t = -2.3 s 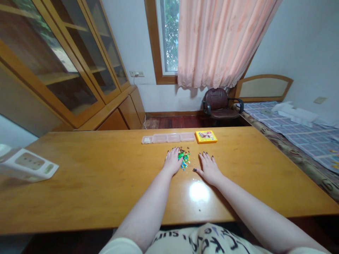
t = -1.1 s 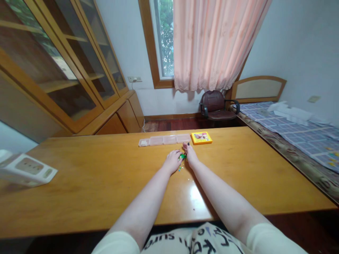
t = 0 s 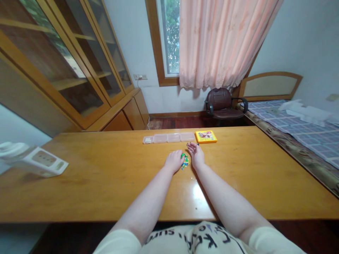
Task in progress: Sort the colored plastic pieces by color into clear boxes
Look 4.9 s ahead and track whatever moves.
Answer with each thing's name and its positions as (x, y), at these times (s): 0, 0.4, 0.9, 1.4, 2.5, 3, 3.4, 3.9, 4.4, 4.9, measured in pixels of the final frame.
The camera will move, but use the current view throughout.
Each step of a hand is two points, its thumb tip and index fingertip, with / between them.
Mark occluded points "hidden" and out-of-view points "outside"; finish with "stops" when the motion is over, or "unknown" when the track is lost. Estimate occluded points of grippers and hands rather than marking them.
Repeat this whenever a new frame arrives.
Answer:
left hand: (184, 157)/(183, 156) (176, 161)/(172, 150) (188, 167)/(187, 155) (186, 159)/(184, 157) (186, 162)/(186, 152) (190, 166)/(193, 160) (186, 162)/(189, 159) (184, 162)/(183, 152) (154, 145)/(146, 140) (154, 146)/(149, 140)
right hand: (196, 144)/(191, 144) (193, 145)/(190, 145) (196, 145)/(193, 145) (195, 144)/(193, 146) (194, 144)/(190, 144) (204, 144)/(199, 144) (209, 144)/(204, 143) (188, 144)/(184, 146) (200, 144)/(203, 138) (198, 145)/(201, 139)

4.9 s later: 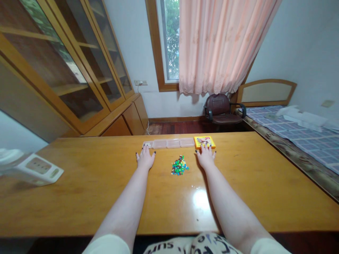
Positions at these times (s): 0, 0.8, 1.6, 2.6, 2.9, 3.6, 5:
right hand: (198, 151)/(201, 145) (197, 151)/(202, 145) (197, 151)/(201, 145) (188, 159)/(185, 154) (184, 161)/(180, 155) (187, 160)/(183, 161) (187, 160)/(182, 158)

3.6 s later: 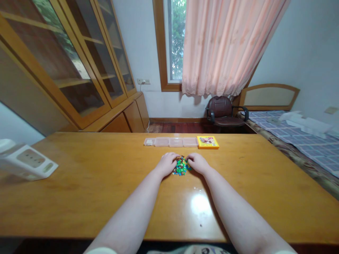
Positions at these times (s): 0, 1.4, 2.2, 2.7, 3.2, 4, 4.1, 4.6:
left hand: (176, 161)/(181, 157) (176, 162)/(181, 159) (176, 160)/(181, 157) (177, 160)/(179, 158) (174, 158)/(174, 159) (178, 162)/(181, 160) (178, 161)/(181, 158) (180, 164)/(183, 162)

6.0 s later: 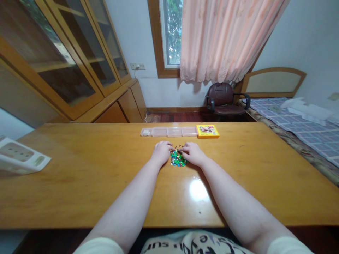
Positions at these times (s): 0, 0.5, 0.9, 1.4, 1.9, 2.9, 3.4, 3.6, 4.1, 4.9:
right hand: (183, 153)/(178, 152) (182, 152)/(179, 151) (184, 150)/(180, 149) (182, 151)/(179, 145) (184, 148)/(183, 144) (185, 149)/(184, 154) (183, 150)/(185, 154) (181, 152)/(183, 156) (181, 151)/(182, 154) (183, 148)/(182, 153)

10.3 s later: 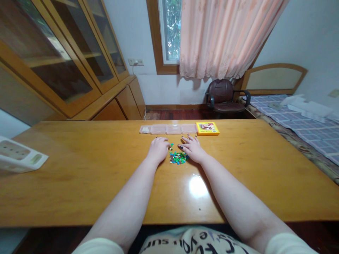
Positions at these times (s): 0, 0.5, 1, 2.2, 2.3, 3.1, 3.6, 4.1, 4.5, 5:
left hand: (168, 146)/(171, 147) (169, 148)/(173, 149) (169, 148)/(173, 151) (169, 148)/(174, 149) (169, 148)/(174, 149) (172, 152)/(177, 155) (172, 151)/(177, 154) (171, 150)/(178, 150) (170, 148)/(174, 149) (170, 149)/(174, 152)
right hand: (181, 147)/(178, 146) (182, 145)/(180, 145) (182, 145)/(180, 145) (188, 140)/(185, 141) (187, 141)/(184, 141) (182, 147)/(183, 152) (182, 146)/(183, 151) (180, 149)/(181, 154) (179, 151)/(181, 155) (182, 146)/(182, 150)

